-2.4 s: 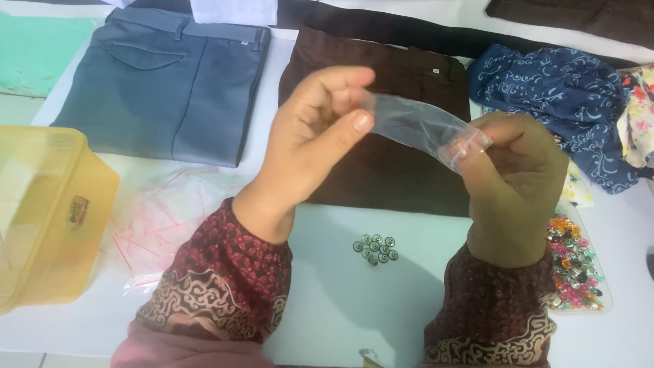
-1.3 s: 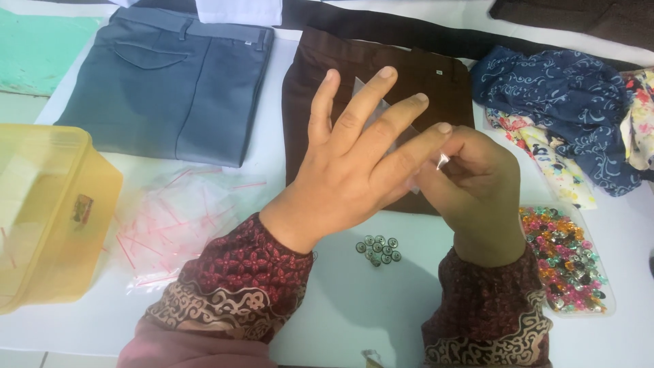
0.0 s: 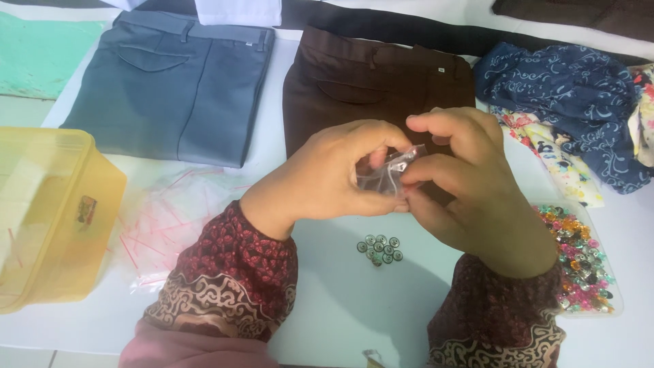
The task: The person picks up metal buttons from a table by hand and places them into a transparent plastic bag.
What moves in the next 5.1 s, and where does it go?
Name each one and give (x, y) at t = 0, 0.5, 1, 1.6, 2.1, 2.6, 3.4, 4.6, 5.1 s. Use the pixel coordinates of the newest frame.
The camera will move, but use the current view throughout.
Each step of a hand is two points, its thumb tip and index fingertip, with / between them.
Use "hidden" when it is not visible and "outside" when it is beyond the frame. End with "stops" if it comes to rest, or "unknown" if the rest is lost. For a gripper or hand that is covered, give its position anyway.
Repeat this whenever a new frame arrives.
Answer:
small clear zip bag: (388, 174) (396, 182) (370, 203) (324, 253) (331, 253) (350, 258) (350, 269) (335, 258) (351, 269)
left hand: (403, 206)/(403, 158) (396, 232)/(424, 157) (387, 243)/(400, 189) (342, 285)/(340, 237) (349, 282)/(347, 234) (367, 288)/(368, 242) (367, 303)/(367, 253) (350, 290)/(352, 242) (367, 303)/(370, 253)
right hand: (408, 175)/(408, 181) (396, 188)/(373, 194) (403, 190)/(387, 207) (397, 242)/(395, 242) (402, 241)/(399, 244) (400, 248)/(396, 245) (400, 272)/(405, 264) (395, 250)/(395, 252) (388, 272)/(387, 260)

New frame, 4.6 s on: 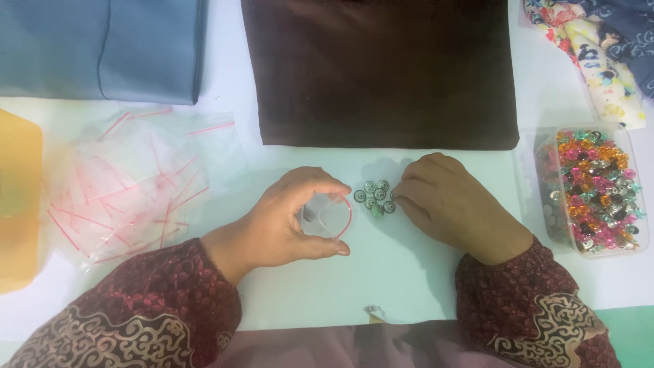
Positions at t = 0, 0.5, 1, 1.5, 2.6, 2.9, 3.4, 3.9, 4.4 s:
small clear zip bag: (326, 215) (346, 227) (306, 200) (316, 209) (325, 199) (313, 193) (350, 215) (310, 202) (316, 192)
round metal button: (393, 195) (389, 214) hidden hidden hidden hidden hidden hidden hidden
round metal button: (382, 185) (382, 185) (382, 185) (382, 185) (382, 185) (380, 183) (386, 225) hidden hidden
left hand: (346, 251)/(346, 195) (367, 266)/(370, 207) (329, 230)/(316, 174) (339, 243)/(330, 187) (348, 229)/(341, 177) (336, 223)/(329, 169) (372, 250)/(370, 198) (336, 235)/(318, 178) (338, 221)/(325, 169)
right hand: (398, 197)/(399, 199) (392, 229)/(392, 215) (390, 213)/(394, 209) (389, 206)/(399, 213) (408, 179)/(407, 171) (385, 186)/(382, 181) (401, 232)/(390, 228) (394, 188)/(392, 187) (386, 194)/(393, 198)

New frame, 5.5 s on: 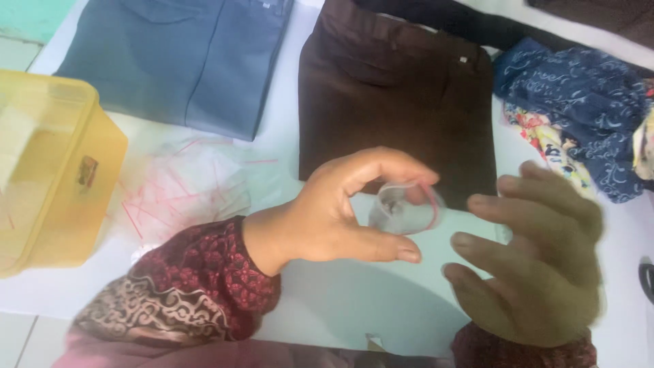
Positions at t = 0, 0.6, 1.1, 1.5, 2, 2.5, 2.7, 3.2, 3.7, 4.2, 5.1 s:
small clear zip bag: (405, 208) (386, 138) (360, 207) (345, 216) (351, 189) (350, 200) (364, 193) (382, 188) (383, 191) (381, 189) (375, 191)
left hand: (416, 259)/(428, 181) (404, 191)/(405, 104) (377, 229)/(377, 193) (361, 238)/(360, 203) (368, 207)/(365, 172) (369, 221)/(356, 179) (361, 207)/(356, 175) (361, 218)/(360, 201) (370, 222)/(369, 203) (361, 218)/(362, 198) (354, 212)/(357, 200)
right hand: (451, 268)/(460, 246) (400, 207)/(400, 190) (382, 234)/(383, 234) (391, 220)/(387, 219) (388, 214)/(389, 207) (343, 220)/(350, 217) (366, 213)/(369, 215) (378, 214)/(388, 201) (369, 220)/(383, 199) (370, 222)/(377, 203) (365, 226)/(381, 199)

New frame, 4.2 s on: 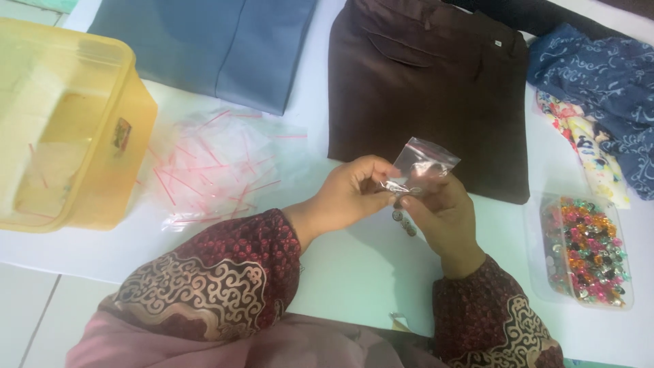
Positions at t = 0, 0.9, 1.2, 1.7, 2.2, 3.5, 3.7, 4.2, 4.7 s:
small clear zip bag: (418, 169) (411, 171) (418, 168) (417, 167) (420, 169) (399, 197) (393, 193) (379, 180) (380, 190)
round metal button: (398, 216) (398, 216) (398, 216) (398, 216) (398, 216) (398, 216) (398, 216) (398, 216) (407, 200)
left hand: (394, 198)/(396, 177) (387, 191)/(391, 179) (391, 200)/(393, 170) (392, 200)/(396, 175) (391, 193)/(395, 176) (412, 225)/(409, 164) (408, 218)/(408, 160) (395, 203)/(389, 151) (397, 210)/(401, 165)
right hand: (404, 202)/(413, 183) (398, 206)/(417, 179) (394, 203)/(416, 176) (396, 210)/(411, 192) (410, 193)/(417, 178) (393, 210)/(402, 201) (391, 208)/(401, 197) (419, 214)/(414, 212) (412, 207)/(411, 204)

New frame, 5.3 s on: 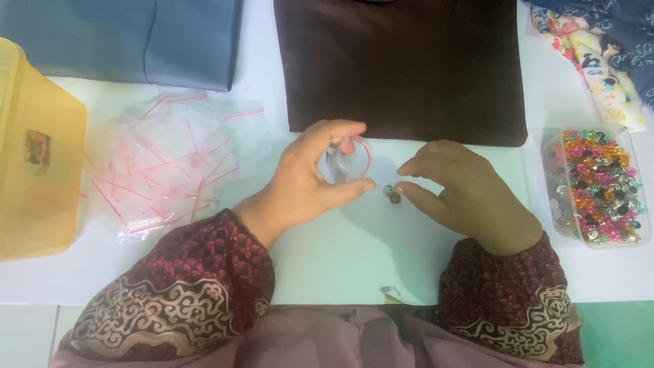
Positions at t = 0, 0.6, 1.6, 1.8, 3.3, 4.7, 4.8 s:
small clear zip bag: (346, 160) (343, 158) (366, 178) (328, 133) (391, 15) (467, 22) (466, 25)
round metal button: (388, 190) (388, 190) (388, 190) (388, 190) outside hidden hidden
left hand: (371, 184)/(362, 128) (367, 178)/(359, 128) (381, 200)/(382, 153) (352, 158)/(339, 103) (432, 32)/outside (428, 67)/(436, 29) (427, 69)/(439, 30)
right hand: (403, 182)/(403, 175) (406, 189)/(412, 190) (392, 170)/(396, 155) (399, 173)/(400, 166) (387, 108)/(441, 89) (468, 52)/(492, 13) (472, 41)/outside

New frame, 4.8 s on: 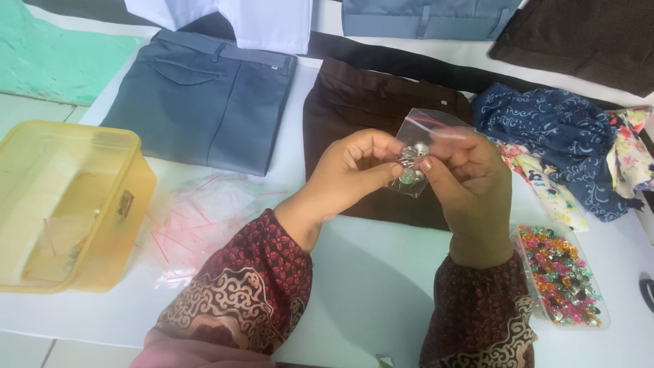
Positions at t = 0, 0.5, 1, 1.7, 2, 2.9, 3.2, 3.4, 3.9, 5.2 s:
small clear zip bag: (421, 150) (421, 124) (419, 128) (418, 134) (410, 135) (409, 130) (409, 135) (409, 137) (413, 152) (390, 150)
left hand: (402, 171)/(407, 151) (400, 171)/(402, 130) (399, 171)/(406, 136) (394, 165)/(399, 140) (403, 171)/(407, 141) (397, 170)/(402, 136) (399, 165)/(403, 138) (394, 161)/(398, 141) (391, 165)/(401, 150) (406, 178)/(390, 106)
right hand: (425, 159)/(434, 138) (407, 170)/(432, 123) (404, 173)/(422, 129) (410, 168)/(420, 135) (407, 167)/(416, 137) (406, 168)/(420, 130) (411, 161)/(422, 129) (411, 164)/(423, 131) (435, 143)/(429, 140) (396, 157)/(401, 156)

